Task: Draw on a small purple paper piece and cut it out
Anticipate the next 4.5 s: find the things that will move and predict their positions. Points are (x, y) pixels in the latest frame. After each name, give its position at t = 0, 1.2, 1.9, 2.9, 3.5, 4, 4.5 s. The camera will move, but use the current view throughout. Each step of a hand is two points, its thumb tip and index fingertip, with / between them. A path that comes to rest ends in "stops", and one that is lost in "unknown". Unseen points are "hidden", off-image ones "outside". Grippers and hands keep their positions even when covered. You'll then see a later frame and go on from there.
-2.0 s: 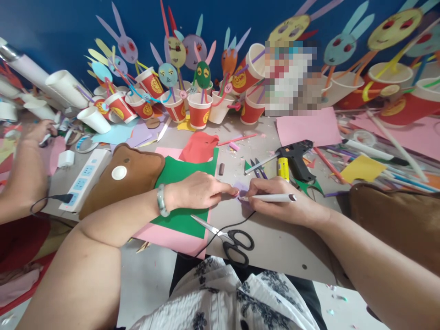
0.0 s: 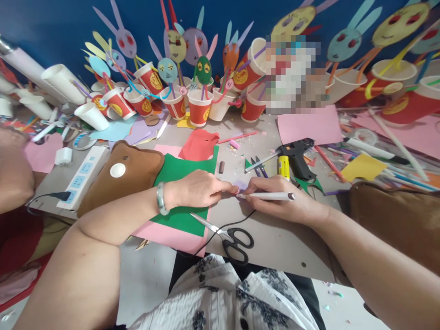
white marker pen: (269, 196) (267, 197) (267, 194) (272, 195) (271, 185) (254, 165) (234, 156)
small purple paper piece: (241, 186) (240, 187) (240, 186) (242, 186) (244, 190) (245, 199) (245, 199)
right hand: (248, 198)/(250, 202) (249, 199)/(249, 202) (249, 197)/(249, 202) (251, 197)/(252, 200) (252, 194)/(253, 194) (234, 175)/(241, 180) (221, 172)/(234, 180)

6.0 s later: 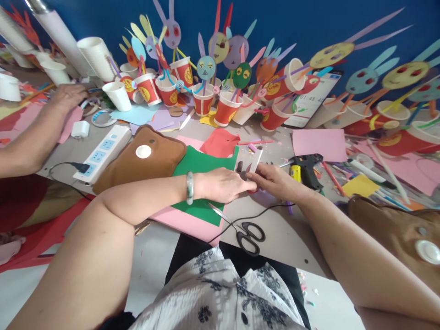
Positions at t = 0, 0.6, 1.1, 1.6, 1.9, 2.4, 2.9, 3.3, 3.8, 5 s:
white marker pen: (255, 161) (250, 163) (251, 162) (253, 161) (253, 161) (254, 160) (252, 162) (255, 161) (266, 164) (282, 176)
right hand: (246, 174)/(248, 180) (243, 177)/(248, 182) (244, 175)/(248, 181) (244, 174)/(248, 180) (244, 174)/(247, 179) (245, 174)/(249, 180) (244, 176)/(248, 182) (245, 175)/(247, 180) (250, 176)/(253, 182) (259, 178)/(258, 189)

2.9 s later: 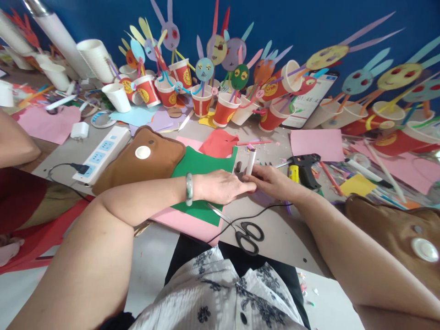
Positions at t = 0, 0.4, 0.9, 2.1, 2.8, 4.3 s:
white marker pen: (250, 162) (253, 161) (264, 164) (280, 175) (289, 206) (277, 186)
red bottle cap: hidden hidden (252, 190) (254, 191) (254, 191) (248, 178)
left hand: (239, 192)/(246, 192) (240, 192)/(248, 191) (241, 194)/(251, 189) (242, 194)/(252, 189) (242, 194)/(252, 191) (247, 181)/(247, 177)
right hand: (242, 176)/(247, 182) (244, 175)/(246, 179) (248, 176)/(252, 182) (257, 178)/(256, 189) (264, 197)/(267, 202) (262, 193)/(264, 180)

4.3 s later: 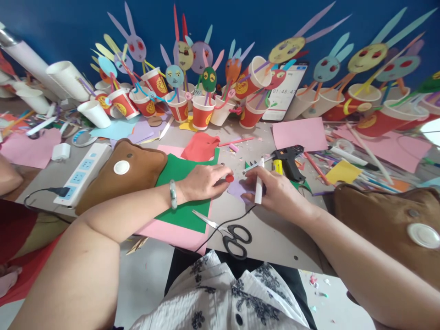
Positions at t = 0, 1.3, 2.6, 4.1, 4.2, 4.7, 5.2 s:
white marker pen: (259, 183) (264, 170) (258, 182) (252, 195) (253, 196) (251, 198) (257, 205)
red bottle cap: (230, 179) (222, 155) (238, 166) stops
brown marker cap: (221, 168) (221, 168) hidden (250, 160) (251, 161) (254, 171) hidden
left hand: (229, 182)/(229, 178) (218, 157)/(219, 154) (222, 169)/(218, 173) (260, 148)/(249, 157) (264, 152)/(246, 159) (271, 162)/(255, 172) (272, 167)/(267, 182)
right hand: (246, 193)/(246, 180) (252, 173)/(253, 165) (249, 184)/(246, 179) (243, 199)/(239, 195) (244, 199)/(238, 196) (243, 201)/(244, 202) (242, 200)/(249, 202)

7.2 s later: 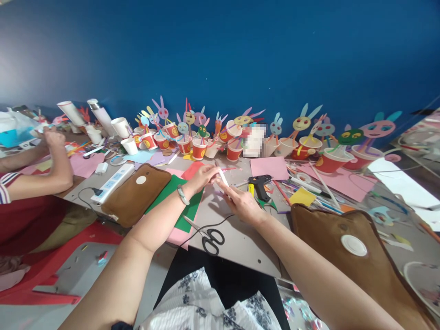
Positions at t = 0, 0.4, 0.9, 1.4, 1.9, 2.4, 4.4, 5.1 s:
white marker pen: (223, 178) (226, 178) (229, 180) (233, 186) (235, 197) hidden (222, 192) (222, 192)
small purple paper piece: (218, 192) (218, 192) (218, 192) (218, 192) hidden hidden (239, 176) (222, 175)
brown marker cap: (217, 164) (217, 165) (222, 167) (232, 175) hidden hidden (217, 182) (217, 182)
left hand: (221, 167)/(216, 175) (221, 165)/(217, 170) (225, 171)/(224, 172) (234, 182)/(233, 181) (236, 200)/(238, 200) (239, 201)/(238, 207) (226, 174)/(221, 167) (224, 174)/(222, 174)
right hand: (227, 196)/(215, 182) (227, 193)/(227, 178) (229, 192)/(229, 191) (229, 196)/(226, 194) (229, 198)/(229, 195) (230, 196)/(235, 196) (241, 181)/(244, 183) (245, 175)/(248, 179)

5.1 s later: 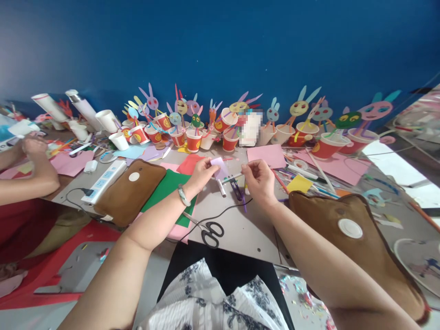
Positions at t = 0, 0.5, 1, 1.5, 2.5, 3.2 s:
small purple paper piece: (219, 168) (214, 161) (212, 159) (210, 159) (217, 165) (229, 170)
black-handled scissors: (206, 229) (205, 228) (208, 225) (215, 222) (235, 177) (246, 168)
left hand: (221, 166)/(219, 165) (214, 160)/(211, 156) (214, 162)/(211, 156) (212, 160)/(210, 158) (217, 164)/(213, 162) (224, 168)/(219, 168)
right hand: (242, 165)/(246, 170) (214, 243)/(214, 224) (226, 223)/(224, 219) (231, 218)/(224, 214) (230, 186)/(240, 180) (236, 173)/(249, 172)

